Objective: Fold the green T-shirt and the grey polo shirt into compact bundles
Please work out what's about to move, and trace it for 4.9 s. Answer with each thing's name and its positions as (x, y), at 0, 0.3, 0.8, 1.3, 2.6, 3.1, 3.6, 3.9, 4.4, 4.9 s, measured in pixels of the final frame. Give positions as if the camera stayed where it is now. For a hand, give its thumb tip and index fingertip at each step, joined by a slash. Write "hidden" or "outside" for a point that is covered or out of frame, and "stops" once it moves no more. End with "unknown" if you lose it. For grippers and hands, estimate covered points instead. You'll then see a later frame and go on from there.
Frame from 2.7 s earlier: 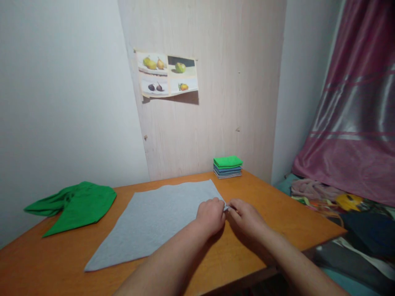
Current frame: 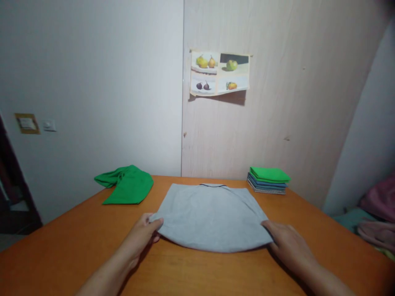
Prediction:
grey polo shirt: (212, 214) (213, 217) (210, 241) (209, 234) stops
left hand: (164, 220)/(161, 218) (154, 231)/(153, 221) (130, 248)/(126, 251) (185, 251)/(186, 233) (183, 259)/(182, 236) (167, 198)/(164, 202) unknown
right hand: (273, 239)/(263, 231) (283, 246)/(271, 237) (305, 281)/(293, 276) (248, 243)/(247, 227) (237, 212)/(239, 206) (236, 214)/(239, 207) (236, 214)/(238, 208) (236, 214)/(239, 208) (237, 214)/(239, 207) (236, 211)/(239, 203)

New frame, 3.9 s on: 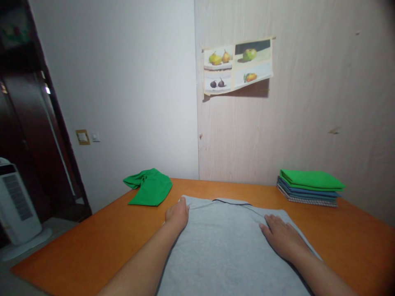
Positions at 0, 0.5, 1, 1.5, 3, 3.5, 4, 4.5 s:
left hand: (187, 208)/(185, 204) (206, 210)/(205, 208) (209, 213)/(206, 205) (218, 220)/(215, 210) (230, 233)/(229, 217) (228, 229)/(225, 215) (213, 217)/(206, 208) (209, 210)/(208, 209)

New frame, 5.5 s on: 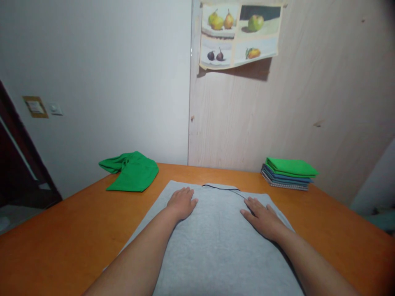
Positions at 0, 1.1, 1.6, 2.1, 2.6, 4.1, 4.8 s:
left hand: (197, 201)/(194, 192) (200, 201)/(198, 193) (201, 202)/(198, 194) (199, 203)/(196, 194) (195, 197)/(194, 195) (226, 221)/(227, 204) unknown
right hand: (243, 211)/(245, 201) (243, 206)/(247, 199) (248, 209)/(252, 201) (249, 211)/(252, 202) (249, 211)/(252, 202) (241, 211)/(244, 199) (234, 219)/(236, 203)

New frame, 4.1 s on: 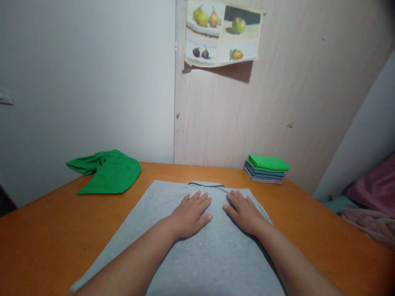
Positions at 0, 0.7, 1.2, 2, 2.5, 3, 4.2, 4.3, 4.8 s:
right hand: (225, 207)/(228, 195) (218, 215)/(221, 200) (229, 209)/(230, 202) (242, 233)/(247, 218) (254, 244)/(258, 226) (251, 248)/(256, 229) (258, 254)/(254, 234) (260, 258)/(254, 239) (261, 258)/(253, 238)

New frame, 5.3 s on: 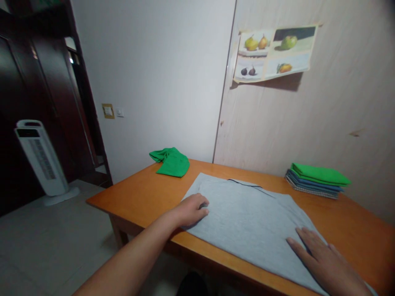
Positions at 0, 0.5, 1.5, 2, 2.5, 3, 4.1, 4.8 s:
left hand: (208, 213)/(209, 208) (203, 223)/(205, 224) (200, 222)/(203, 222) (198, 224)/(206, 222) (200, 225)/(205, 224) (202, 223)/(205, 223) (218, 200)/(215, 190) (218, 185)/(217, 183)

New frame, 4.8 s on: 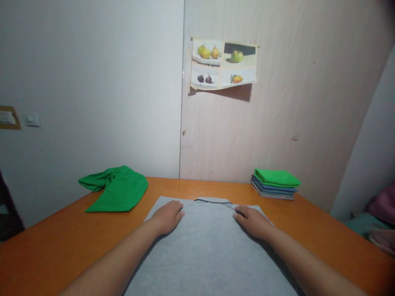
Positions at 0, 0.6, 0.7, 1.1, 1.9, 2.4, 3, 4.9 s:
grey polo shirt: (210, 247) (211, 246) (212, 245) (212, 241) (218, 270) (216, 269) (218, 275) (214, 284)
left hand: (183, 214)/(183, 209) (174, 212)/(176, 198) (174, 212)/(175, 202) (175, 208)/(175, 204) (156, 238)/(159, 237) (150, 273)/(161, 266) (136, 285)/(152, 276) (116, 272)/(118, 273)
right hand: (235, 215)/(234, 209) (246, 215)/(242, 210) (246, 214)/(244, 212) (243, 207)/(242, 206) (275, 251)/(276, 250) (282, 283)/(265, 260) outside/(281, 277) outside/(290, 286)

